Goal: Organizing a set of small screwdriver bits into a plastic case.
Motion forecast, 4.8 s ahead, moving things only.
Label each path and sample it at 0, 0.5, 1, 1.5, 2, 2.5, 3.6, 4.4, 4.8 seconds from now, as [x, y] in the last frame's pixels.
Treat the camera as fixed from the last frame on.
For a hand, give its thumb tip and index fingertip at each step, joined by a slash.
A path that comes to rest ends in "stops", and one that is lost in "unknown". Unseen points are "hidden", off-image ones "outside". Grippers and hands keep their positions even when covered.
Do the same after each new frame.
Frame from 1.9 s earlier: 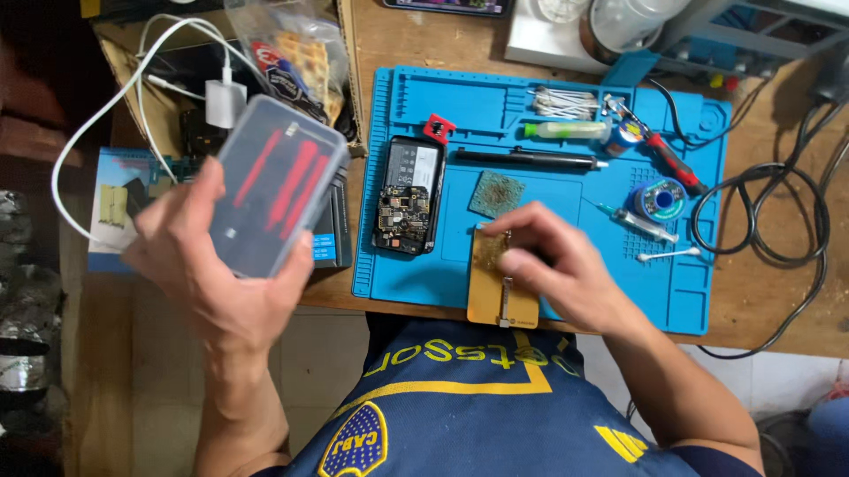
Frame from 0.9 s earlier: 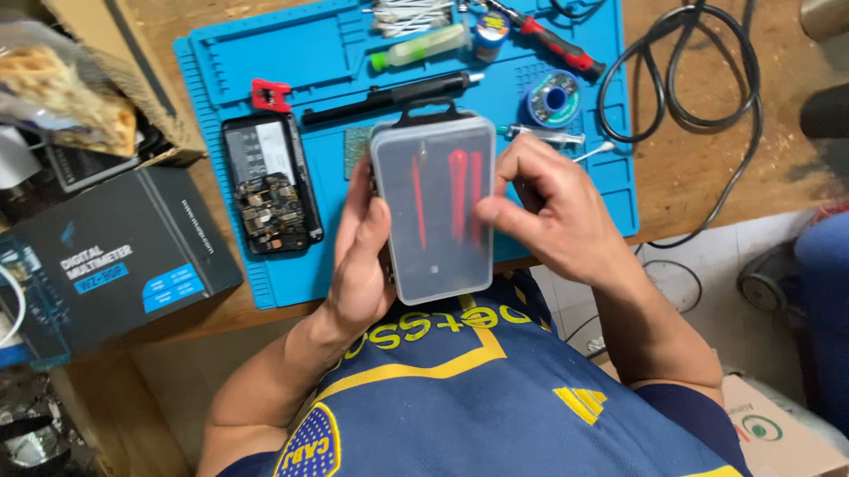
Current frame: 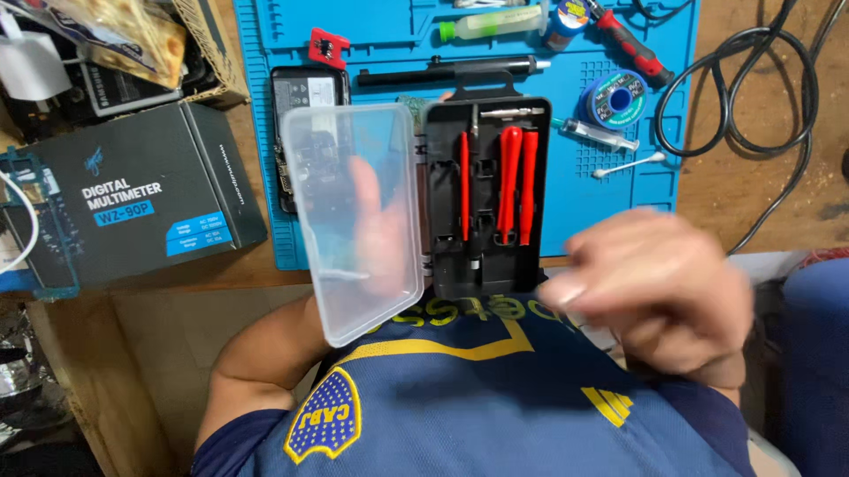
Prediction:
black plastic tool case with clear lids: [483, 196] [465, 202] [465, 214] [543, 217] [536, 209] stops
black tweezers: hidden [624, 211] hidden hidden hidden [711, 233] [565, 218] [564, 224] [566, 226]
small green circuit board: [415, 111] [415, 111] [415, 111] [415, 111] [421, 127] [421, 128] [455, 197] [433, 161] [479, 218]
left hand: [354, 163]/[450, 138] [326, 173]/[439, 139] [421, 218]/[441, 182] [472, 190]/[492, 121] [409, 129]/[408, 96] [434, 138]/[408, 120] [465, 204]/[451, 205] [426, 164]/[415, 164] [501, 228]/[506, 196]
right hand: [584, 303]/[551, 287] [757, 147]/[759, 137] [611, 211]/[550, 171] [564, 234]/[552, 216] [569, 212]/[591, 218] [674, 205]/[628, 196] [539, 213]/[560, 209] [555, 223]/[590, 212] [539, 249]/[559, 231]

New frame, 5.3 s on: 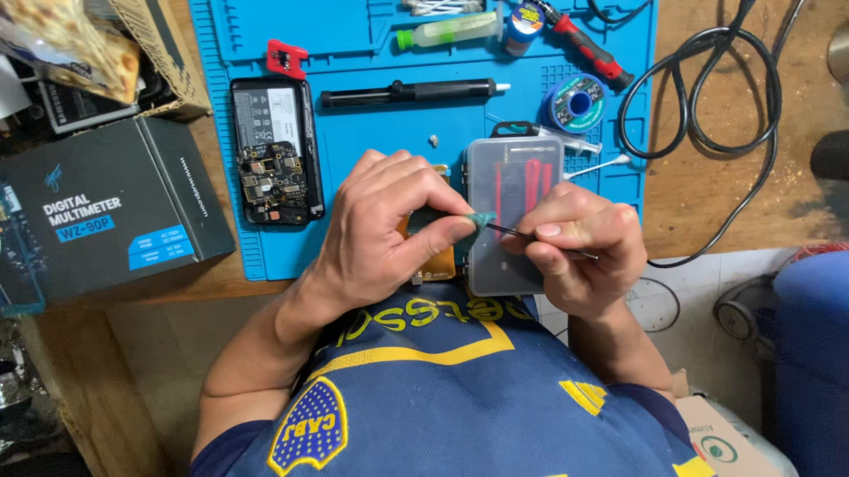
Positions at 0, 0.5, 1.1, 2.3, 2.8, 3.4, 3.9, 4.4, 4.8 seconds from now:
black plastic tool case with clear lids: [512, 215] [512, 215] [509, 190] [522, 198] [509, 190] [509, 192] [509, 199] stops
black tweezers: [537, 240] [620, 222] [725, 194] [646, 182] [530, 189] [527, 188] [524, 188] [524, 195] [522, 187]
small green circuit board: [454, 220] [417, 196] [416, 158] hidden hidden hidden hidden hidden hidden
left hand: [475, 222]/[461, 220] [447, 187]/[434, 182] [591, 297]/[557, 240] [464, 226]/[452, 205] [421, 231]/[428, 207] [428, 214]/[428, 209] [433, 211]/[426, 209] stops
right hand: [541, 245]/[553, 232] [664, 231]/[670, 223] [754, 190]/[746, 200] [645, 202]/[663, 199] [543, 205]/[547, 202] [526, 196]/[546, 197] [529, 205]/[547, 196] [539, 203]/[552, 178] [534, 204]/[535, 209]

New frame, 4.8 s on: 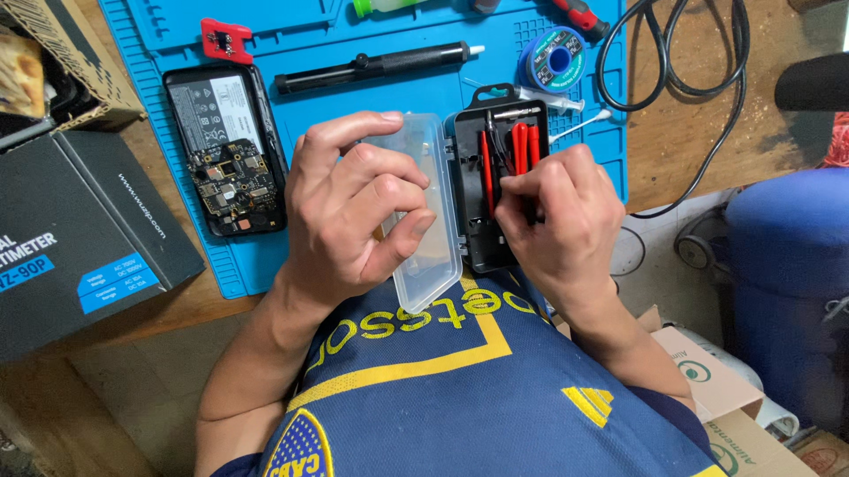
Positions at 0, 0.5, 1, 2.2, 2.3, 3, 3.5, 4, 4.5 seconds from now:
black tweezers: [503, 164] [506, 170] [506, 170] [503, 181] stops
right hand: [517, 181]/[521, 187] [509, 186]/[537, 178] [510, 215]/[540, 215] [513, 191]/[504, 160] [509, 190]/[501, 157] [508, 185]/[500, 148] [506, 198]/[507, 149] [505, 193]/[508, 154] [514, 204]/[521, 151]

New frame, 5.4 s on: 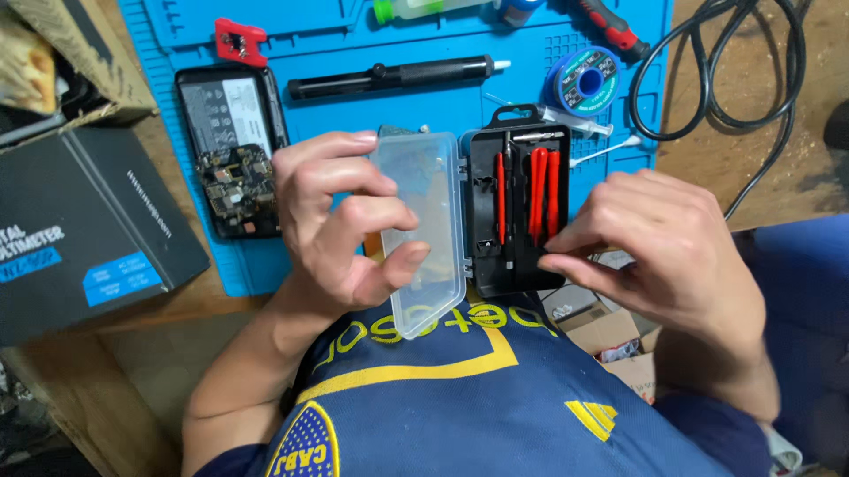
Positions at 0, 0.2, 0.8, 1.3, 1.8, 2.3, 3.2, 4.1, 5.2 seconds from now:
red and black screwdriver handle: [605, 23] [605, 23] [605, 23] [605, 23] [682, 40] [550, 260] [498, 223] stops
small silver screwdriver bit: hidden hidden hidden hidden hidden [439, 247] [402, 276] [407, 272] hidden
left hand: [414, 248]/[410, 218] [396, 287]/[396, 250] [490, 395]/[513, 358] [447, 345]/[447, 294] [416, 325]/[417, 285] [449, 265]/[442, 241] [385, 284]/[395, 260] [390, 267]/[396, 255] [496, 291]/[465, 280]
right hand: [534, 252]/[573, 244] [547, 238]/[597, 241] [569, 295]/[541, 258] [645, 74]/[666, 47] [701, 64]/[712, 68] [603, 273]/[591, 258] [521, 275]/[512, 280] [489, 261]/[488, 210] [556, 230]/[568, 193]

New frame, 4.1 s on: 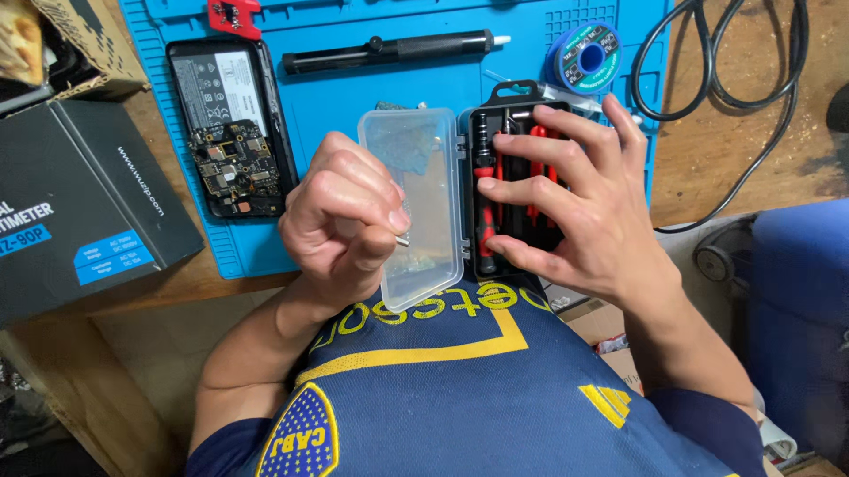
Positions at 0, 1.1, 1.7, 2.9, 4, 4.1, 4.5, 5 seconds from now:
black plastic tool case with clear lids: [512, 192] [517, 189] [450, 215] [421, 219] [467, 196] [465, 198] [464, 190] [460, 207]
small silver screwdriver bit: [401, 241] hidden [411, 240] hidden [375, 301] [378, 305] [372, 297] [528, 195]
left hand: [383, 234]/[390, 226] [492, 264]/[461, 257] [399, 242]/[385, 240] [318, 267]/[344, 261] [358, 331]/[364, 288] [381, 330]/[374, 288] [404, 349]/[363, 295] [343, 345]/[384, 277]
right hand: [485, 238]/[485, 187] [554, 210]/[566, 173] [495, 294]/[493, 236] [464, 228]/[498, 211] [483, 241]/[491, 208] [433, 285]/[439, 248] [394, 304]/[381, 271] [520, 200]/[547, 195]

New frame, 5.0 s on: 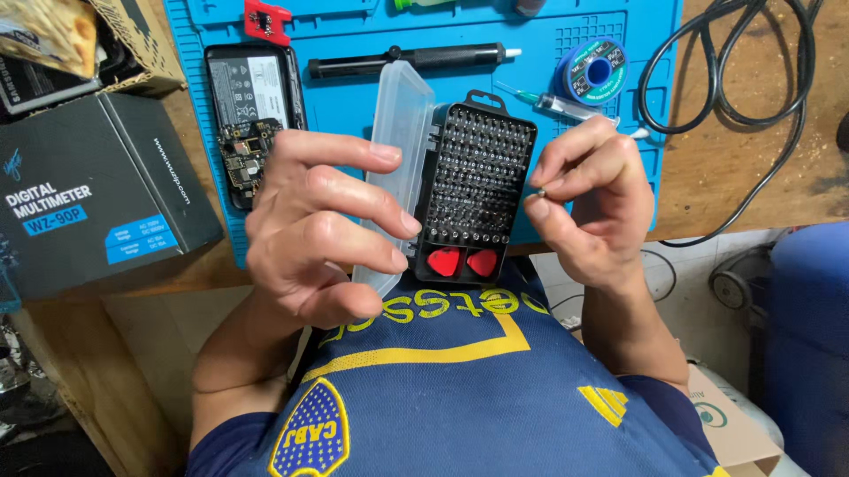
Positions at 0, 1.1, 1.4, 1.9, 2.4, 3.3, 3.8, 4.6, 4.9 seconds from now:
black plastic tool case with clear lids: [472, 193] [472, 192] [473, 190] [472, 189] [476, 205] [511, 186] [483, 210] [428, 182] [377, 193]
small silver screwdriver bit: [539, 193] [507, 182] [483, 180] [477, 199] hidden hidden hidden hidden hidden
left hand: [357, 310]/[398, 260] [357, 277]/[393, 256] [357, 272]/[394, 256] [356, 271]/[393, 257] [368, 272]/[403, 256] [496, 329]/[494, 199] [493, 314]/[523, 237] [361, 307]/[291, 181] [240, 273]/[266, 183]
right hand: [531, 198]/[557, 194] [502, 185]/[521, 181] [516, 187]/[495, 178] [488, 198]/[487, 203] [516, 188]/[493, 190] [540, 146]/[549, 102] [587, 166]/[556, 108] [508, 178]/[533, 81] [477, 137]/[504, 97]

